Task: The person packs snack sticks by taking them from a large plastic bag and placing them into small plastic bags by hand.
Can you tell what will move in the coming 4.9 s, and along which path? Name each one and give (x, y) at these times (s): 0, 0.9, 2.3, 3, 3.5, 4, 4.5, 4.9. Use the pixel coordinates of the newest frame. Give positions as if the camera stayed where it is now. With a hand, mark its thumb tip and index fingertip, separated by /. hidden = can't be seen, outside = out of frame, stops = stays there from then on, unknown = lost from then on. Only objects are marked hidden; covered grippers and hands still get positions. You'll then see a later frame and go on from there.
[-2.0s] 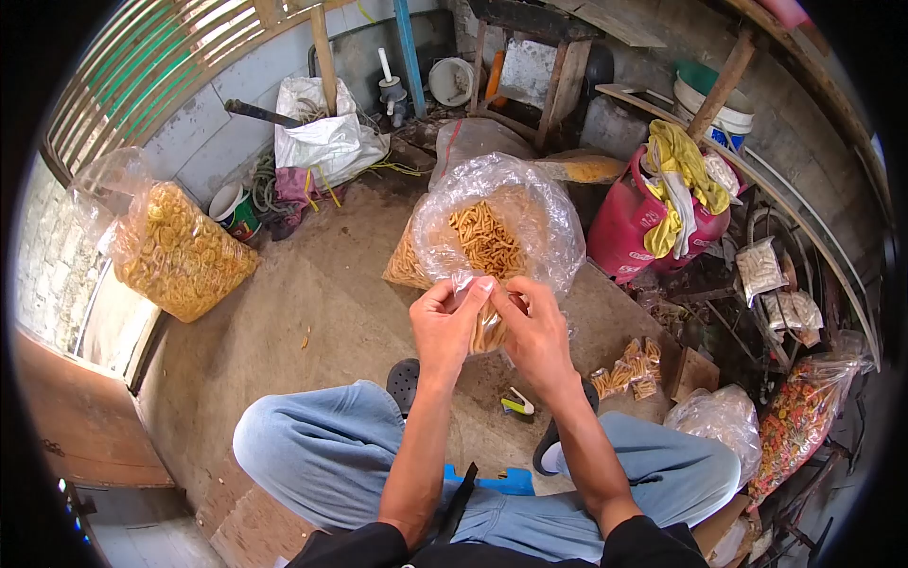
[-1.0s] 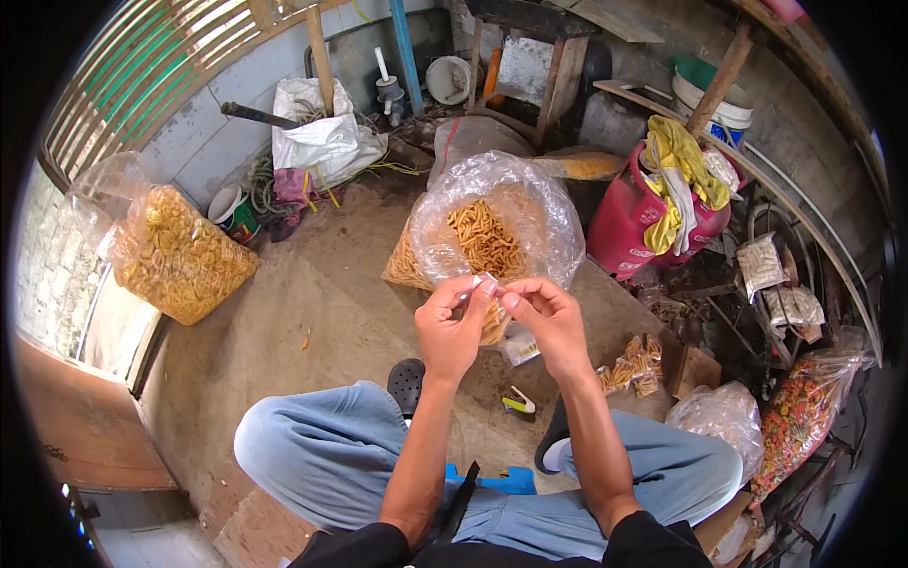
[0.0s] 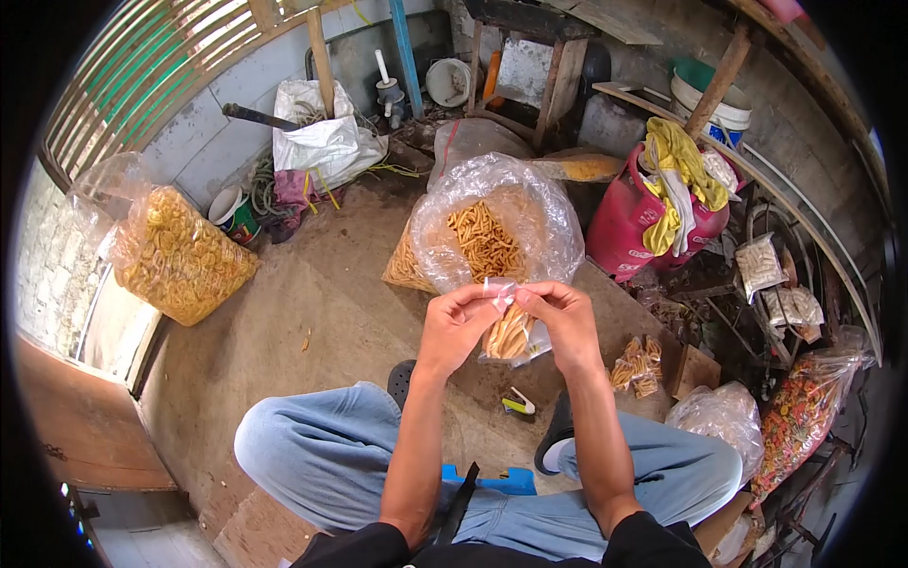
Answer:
left hand: (499, 300)/(503, 287) (499, 298)/(504, 290) (508, 303)/(508, 298) (512, 314)/(515, 304) (511, 310)/(514, 307) (514, 314)/(515, 310) (512, 315)/(513, 311) (502, 307)/(507, 304)

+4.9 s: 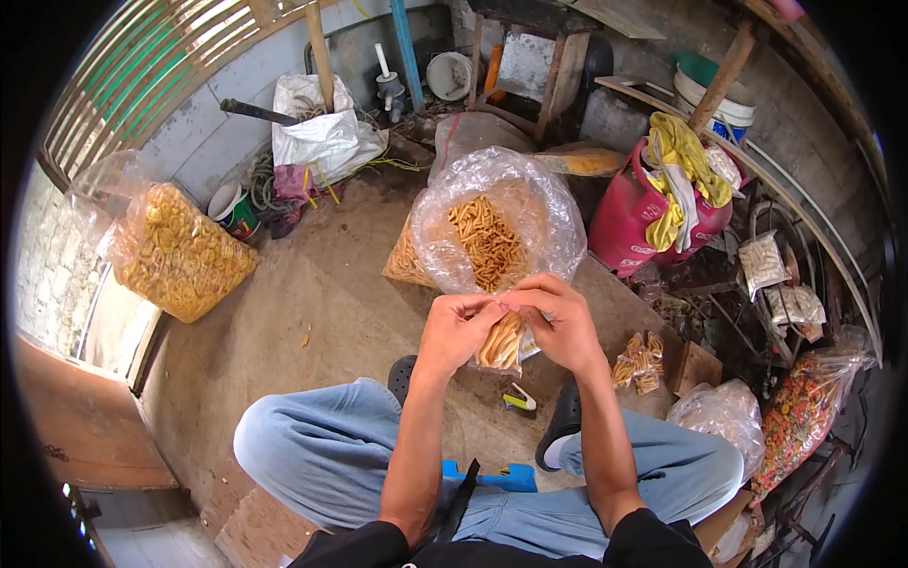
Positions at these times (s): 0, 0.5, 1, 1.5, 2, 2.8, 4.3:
small clear bag filled with snack sticks: (501, 341) (503, 335) (505, 334) (512, 329) (515, 333) (514, 335) (507, 322)
right hand: (519, 306)/(508, 294) (510, 316)/(505, 300) (514, 312)/(510, 302) (521, 293)/(513, 290) (523, 295)/(519, 290) (526, 312)/(524, 302) (510, 391)/(527, 383)

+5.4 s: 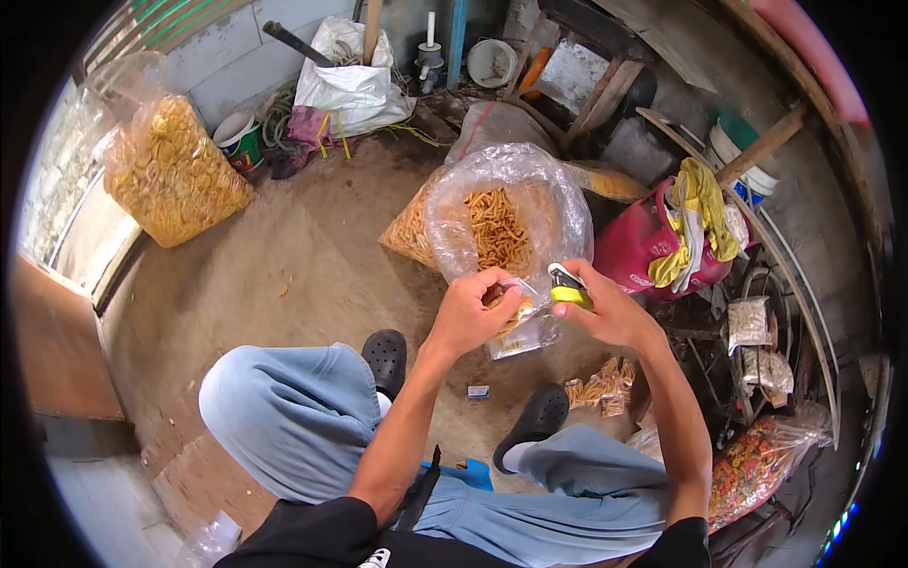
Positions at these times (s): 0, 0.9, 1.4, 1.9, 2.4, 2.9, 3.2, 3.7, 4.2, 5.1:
small clear bag filled with snack sticks: (516, 307) (522, 327) (524, 331) (513, 312) (509, 322) (503, 321) (530, 312) (608, 377) (609, 380) hidden
lime green stapler: (569, 290) (558, 328) (560, 328) (544, 309) (481, 395) (489, 393) stops
left hand: (514, 290)/(512, 288) (526, 323)/(523, 316) (530, 326)/(527, 318) (511, 300)/(509, 293) (519, 301)/(517, 302) (502, 294)/(502, 293) (499, 291)/(497, 291) stops
right hand: (557, 308)/(563, 273) (550, 348)/(563, 316) (548, 346)/(556, 319) (534, 313)/(538, 310) (477, 403)/(490, 384) (518, 316)/(502, 313) (524, 327)/(521, 312) (592, 384)/(592, 384) (579, 352)/(593, 345) (514, 333)/(513, 336)

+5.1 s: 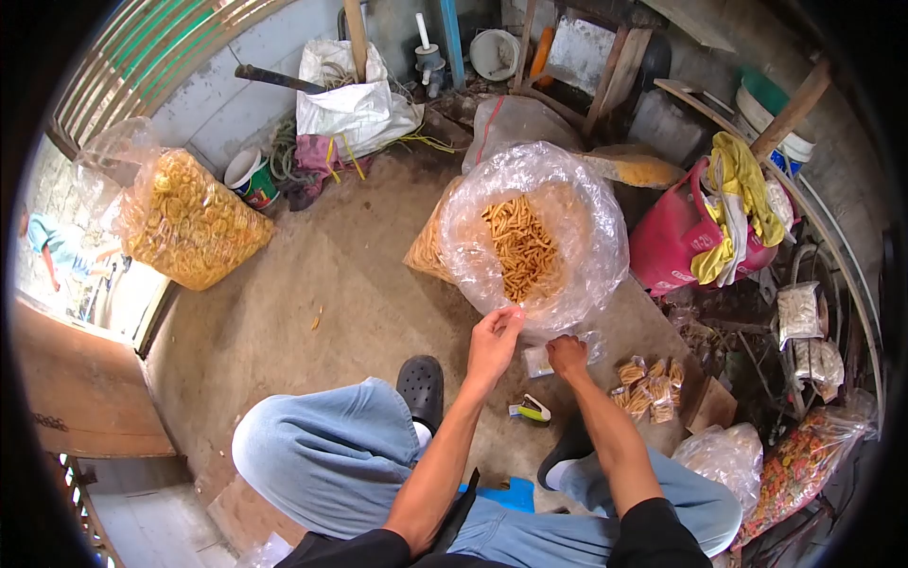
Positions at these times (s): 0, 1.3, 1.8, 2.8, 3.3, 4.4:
small empty clear plastic bag: hidden (577, 357) (545, 347) (505, 323) (519, 329) (557, 364)
left hand: (521, 313)/(520, 309) (546, 335)/(540, 328) (527, 316)/(540, 313) (495, 300)/(507, 326) (522, 313)/(517, 308) (547, 327)/(560, 321)
right hand: (552, 348)/(552, 349) (577, 340)/(569, 341) (568, 346)/(562, 343) (600, 363)/(614, 356) (560, 360)/(563, 355) (567, 340)/(561, 335)

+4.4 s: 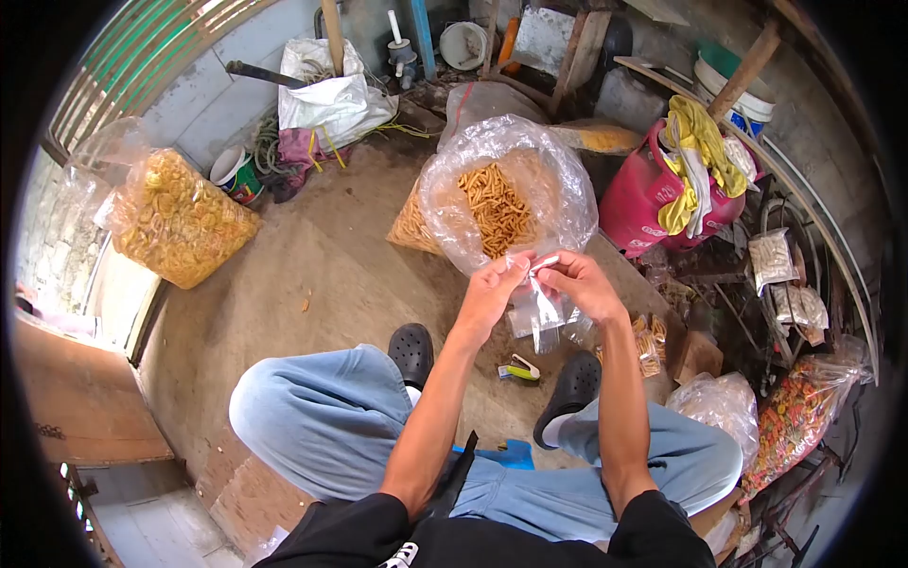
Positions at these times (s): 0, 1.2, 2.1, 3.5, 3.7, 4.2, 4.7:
small empty clear plastic bag: (536, 295) (530, 287) (535, 308) (533, 322) (527, 299) (533, 290) (526, 281)
left hand: (523, 259)/(535, 258) (529, 278)/(511, 265) (540, 294)/(531, 283) (539, 316)/(529, 290) (534, 305)/(517, 288) (547, 294)/(531, 285) (540, 285)/(527, 274)
right hand: (543, 272)/(537, 270) (548, 275)/(546, 260) (545, 293)/(538, 291) (518, 304)/(520, 317) (535, 248)/(532, 260) (489, 206)/(488, 203) (473, 178)/(486, 178)

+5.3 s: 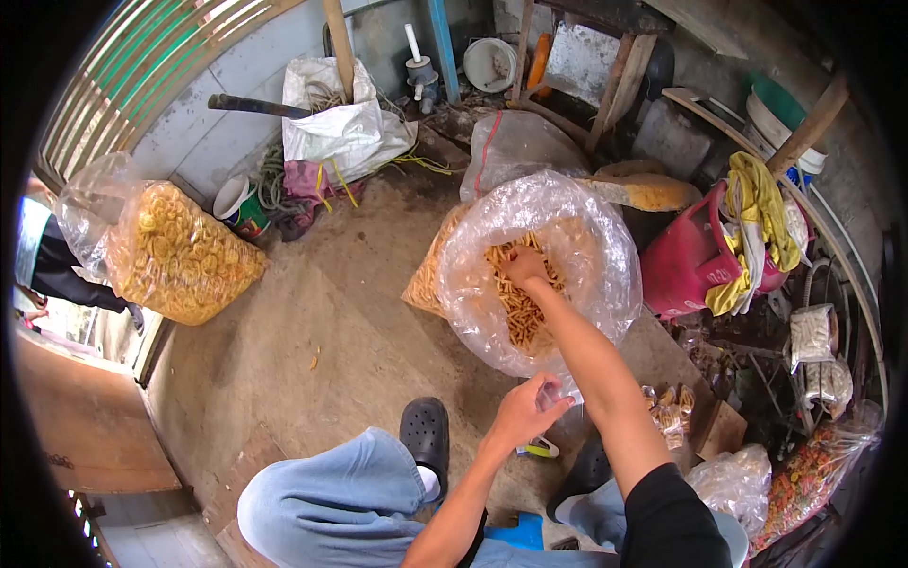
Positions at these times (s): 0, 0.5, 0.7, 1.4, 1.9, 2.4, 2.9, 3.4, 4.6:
small empty clear plastic bag: (553, 396) (552, 397) (546, 395) (541, 418) (546, 420) (617, 445) (678, 457) (705, 468) (690, 483)
small bunch of snack sticks: (516, 260) (532, 284) (536, 289) (553, 314) (553, 311) (632, 328) (713, 410) (748, 457) (698, 479)
left hand: (569, 403)/(556, 386) (571, 401)/(556, 387) (566, 398)/(550, 384) (563, 424)/(542, 406) (571, 425)/(546, 406) (645, 454)/(629, 425) (695, 484)/(686, 440) (711, 498)/(705, 457) (703, 465)/(699, 472)
right hand: (504, 262)/(511, 258) (523, 278)/(524, 280) (531, 284)/(529, 284) (555, 306)/(553, 303) (563, 312)/(560, 304) (648, 340)/(645, 331) (726, 427)/(725, 416) (766, 470)/(766, 458) (707, 484)/(704, 481)

